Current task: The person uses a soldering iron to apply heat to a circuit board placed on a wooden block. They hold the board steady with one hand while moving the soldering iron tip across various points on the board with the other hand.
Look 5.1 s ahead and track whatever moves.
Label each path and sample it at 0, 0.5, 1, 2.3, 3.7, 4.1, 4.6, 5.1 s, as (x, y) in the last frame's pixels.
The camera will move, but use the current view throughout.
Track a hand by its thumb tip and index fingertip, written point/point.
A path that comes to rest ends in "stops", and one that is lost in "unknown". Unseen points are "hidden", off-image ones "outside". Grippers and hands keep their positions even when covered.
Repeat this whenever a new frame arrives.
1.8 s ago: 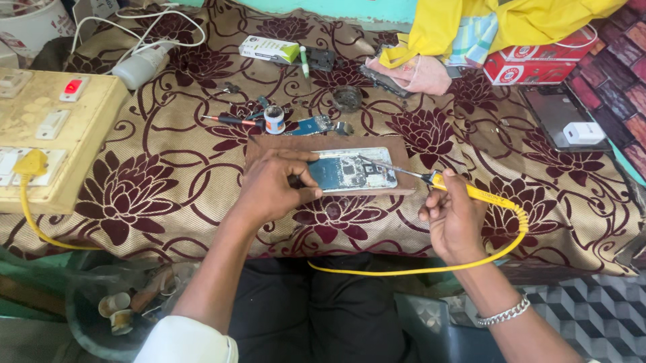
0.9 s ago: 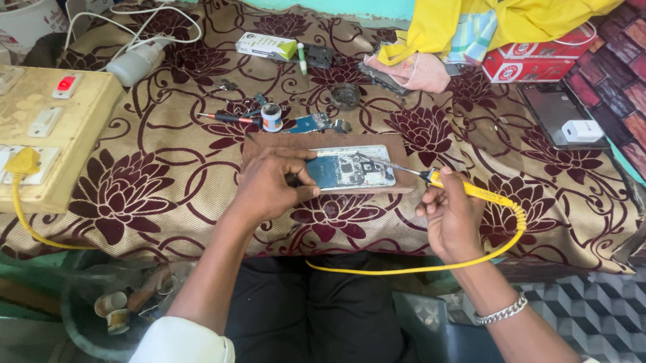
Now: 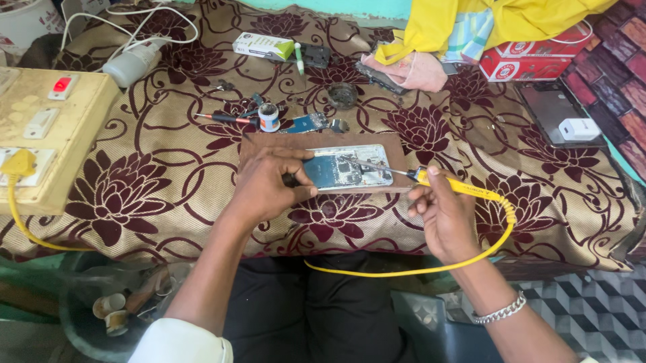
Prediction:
yellow soldering iron: (441, 182) (445, 183) (443, 187) (442, 187) (439, 186) (436, 184) (434, 184) (425, 187)
right hand: (435, 171)/(427, 178) (438, 172)/(433, 177) (435, 174)/(430, 182) (432, 176)/(425, 184) (431, 174)/(424, 182) (427, 173)/(419, 181) (425, 175)/(416, 174) (412, 182)/(407, 170)

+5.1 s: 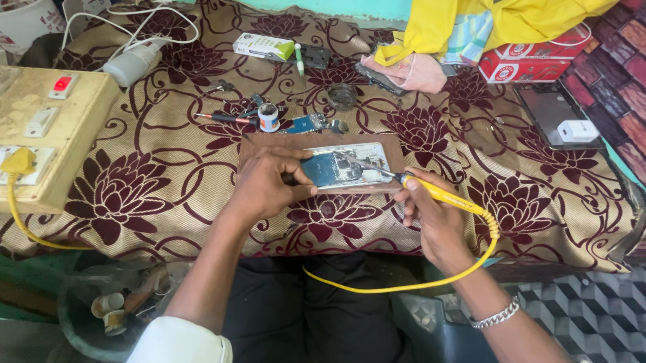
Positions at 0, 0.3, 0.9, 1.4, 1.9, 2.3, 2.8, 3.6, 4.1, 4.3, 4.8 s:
yellow soldering iron: (426, 189) (430, 187) (435, 187) (441, 190) (439, 190) (438, 190) (442, 188) (432, 190) (418, 207) (438, 201) (428, 213)
right hand: (413, 183)/(407, 171) (426, 179)/(415, 169) (429, 177)/(417, 174) (440, 175)/(424, 177) (432, 177)/(425, 184) (429, 176)/(422, 185) (431, 173)/(430, 189) (418, 175)/(412, 189) (397, 192)/(395, 193) (420, 184)/(413, 186) (405, 199)/(401, 192)

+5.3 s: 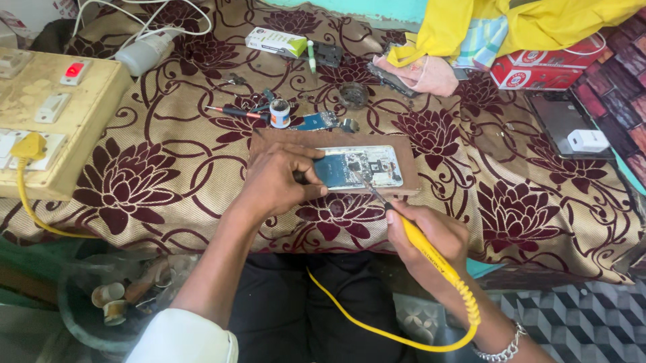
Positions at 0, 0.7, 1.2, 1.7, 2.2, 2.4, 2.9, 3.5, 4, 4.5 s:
yellow soldering iron: (414, 234) (408, 233) (437, 216) (434, 216) (428, 221) (419, 223) (413, 229) (411, 227) (420, 224) (421, 249)
left hand: (323, 193)/(315, 188) (324, 194)/(315, 189) (324, 192)/(317, 186) (324, 194)/(315, 189) (324, 194)/(317, 187) (323, 193)/(317, 186) (323, 194)/(318, 187) (323, 195)/(318, 187) (323, 193)/(320, 185) (322, 214)/(320, 204)
right hand: (391, 213)/(399, 203) (384, 210)/(392, 201) (420, 201)/(417, 192) (414, 203)/(411, 195) (408, 206)/(406, 199) (400, 206)/(402, 199) (391, 207)/(398, 202) (388, 206)/(397, 199) (396, 210)/(405, 196) (398, 232)/(404, 217)

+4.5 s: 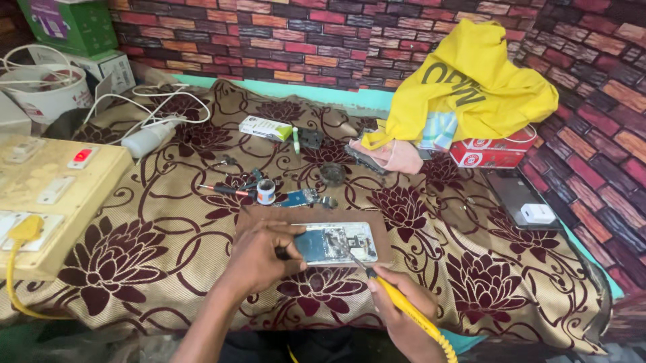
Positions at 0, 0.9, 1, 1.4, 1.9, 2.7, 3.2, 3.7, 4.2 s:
yellow soldering iron: (396, 297) (436, 260) (434, 258) (430, 252) (431, 247) (424, 241) (428, 242) (427, 242) (423, 239)
left hand: (301, 269)/(299, 260) (313, 251)/(308, 227) (312, 252)/(307, 230) (309, 251)/(308, 234) (310, 249)/(309, 233) (309, 250)/(308, 235) stops
right hand: (373, 283)/(378, 267) (425, 240)/(412, 246) (424, 239)/(410, 244) (420, 235)/(412, 251) (423, 231)/(414, 236) (420, 223)/(413, 239) (421, 227)/(416, 240) (419, 229)/(412, 233) (413, 223)/(410, 240)

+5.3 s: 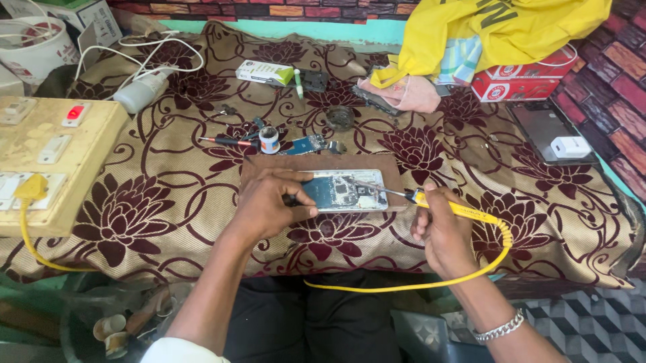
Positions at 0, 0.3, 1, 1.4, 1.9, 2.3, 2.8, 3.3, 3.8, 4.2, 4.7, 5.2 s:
right hand: (429, 187)/(428, 204) (427, 188)/(423, 203) (433, 190)/(435, 207) (428, 191)/(423, 202) (440, 188)/(437, 202) (433, 190)/(431, 208) (434, 185)/(424, 202) (438, 187)/(426, 198) (438, 186)/(425, 199) (444, 185)/(428, 196) (444, 185)/(431, 194) (435, 189)/(431, 204)

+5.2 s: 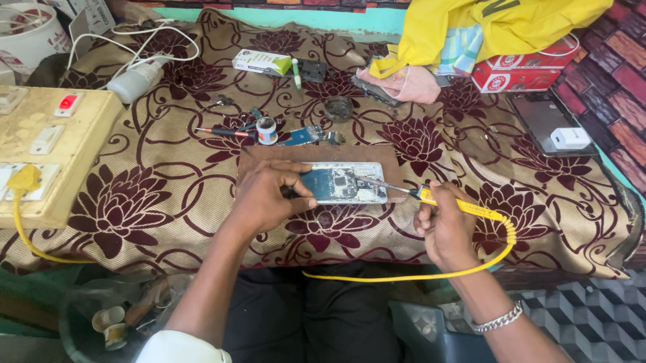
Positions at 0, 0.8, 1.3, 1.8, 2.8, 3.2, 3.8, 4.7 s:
right hand: (436, 184)/(432, 199) (428, 186)/(422, 198) (434, 182)/(424, 195) (448, 179)/(428, 190) (432, 184)/(433, 208) (425, 186)/(426, 212) (433, 183)/(425, 199) (430, 183)/(421, 196)

